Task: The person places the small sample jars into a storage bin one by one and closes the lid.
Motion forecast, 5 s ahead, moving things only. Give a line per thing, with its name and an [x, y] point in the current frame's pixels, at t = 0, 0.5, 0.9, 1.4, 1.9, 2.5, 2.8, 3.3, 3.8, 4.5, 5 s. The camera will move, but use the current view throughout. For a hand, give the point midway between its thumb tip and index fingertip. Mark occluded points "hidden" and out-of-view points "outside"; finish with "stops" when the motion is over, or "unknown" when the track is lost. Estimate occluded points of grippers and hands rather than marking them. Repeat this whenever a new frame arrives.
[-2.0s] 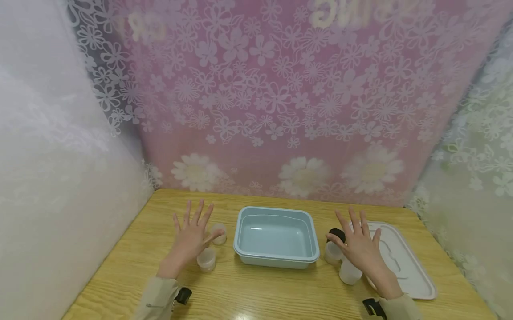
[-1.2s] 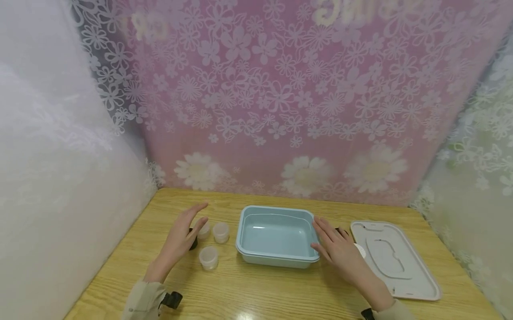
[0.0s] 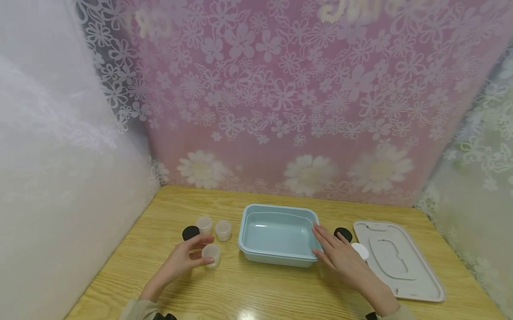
small translucent jar: [211, 255] [213, 250] [222, 238] [234, 225] [255, 219] [285, 228] [298, 235] [300, 246] [304, 249] stops
left hand: [219, 247] [221, 246] [231, 236] [243, 223] [263, 218] [295, 226] [306, 234] [309, 245] [315, 243] [302, 216] [277, 207]

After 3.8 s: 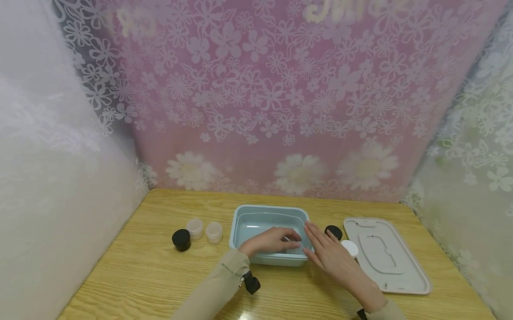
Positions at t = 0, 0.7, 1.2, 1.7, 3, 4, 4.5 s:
small black jar: [181, 239] [181, 239] [181, 239] [181, 239] [180, 239] [186, 231] [202, 220]
left hand: [306, 241] [293, 216] [267, 207] [227, 203] [188, 235] [195, 226] [209, 217]

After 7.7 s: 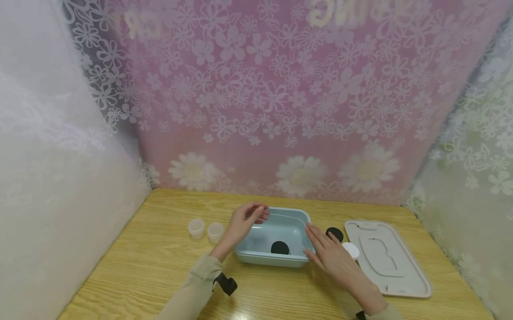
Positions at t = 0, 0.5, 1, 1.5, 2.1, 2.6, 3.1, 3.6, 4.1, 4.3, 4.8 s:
small translucent jar: [196, 228] [196, 228] [196, 228] [196, 228] [196, 228] [196, 228] [194, 221] [204, 216] [223, 213] [233, 213] [252, 221]
left hand: [271, 207] [239, 197] [205, 200] [199, 208] [203, 220] [204, 224] [203, 217] [213, 214] [232, 210] [243, 211] [262, 220]

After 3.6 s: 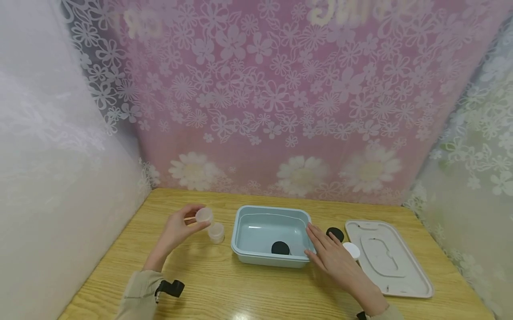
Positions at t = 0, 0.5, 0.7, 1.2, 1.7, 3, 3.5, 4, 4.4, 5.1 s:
small translucent jar: [204, 217] [224, 213] [233, 214] [252, 222] [260, 233] [263, 247] stops
left hand: [214, 214] [233, 210] [243, 212] [262, 220] [271, 230] [269, 215] [244, 204] [224, 212] [222, 224] [225, 220]

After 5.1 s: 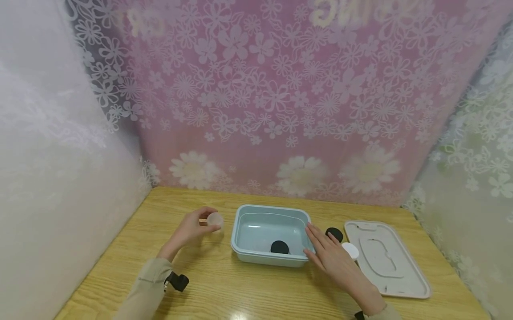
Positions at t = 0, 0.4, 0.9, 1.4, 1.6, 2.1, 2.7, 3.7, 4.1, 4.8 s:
small translucent jar: [215, 222] [222, 213] [237, 212] [245, 230] [246, 232] [247, 239] [248, 242] stops
left hand: [225, 219] [231, 211] [246, 211] [255, 229] [256, 233] [255, 240] [261, 242] [267, 228] [258, 210] [248, 216]

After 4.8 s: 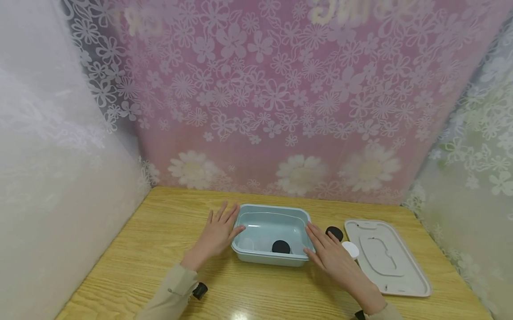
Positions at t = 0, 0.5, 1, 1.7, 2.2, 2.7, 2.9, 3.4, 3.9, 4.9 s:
small white jar: hidden hidden [346, 270] [346, 270] [343, 272] [342, 262] [339, 253] [319, 232] [286, 222] [250, 225]

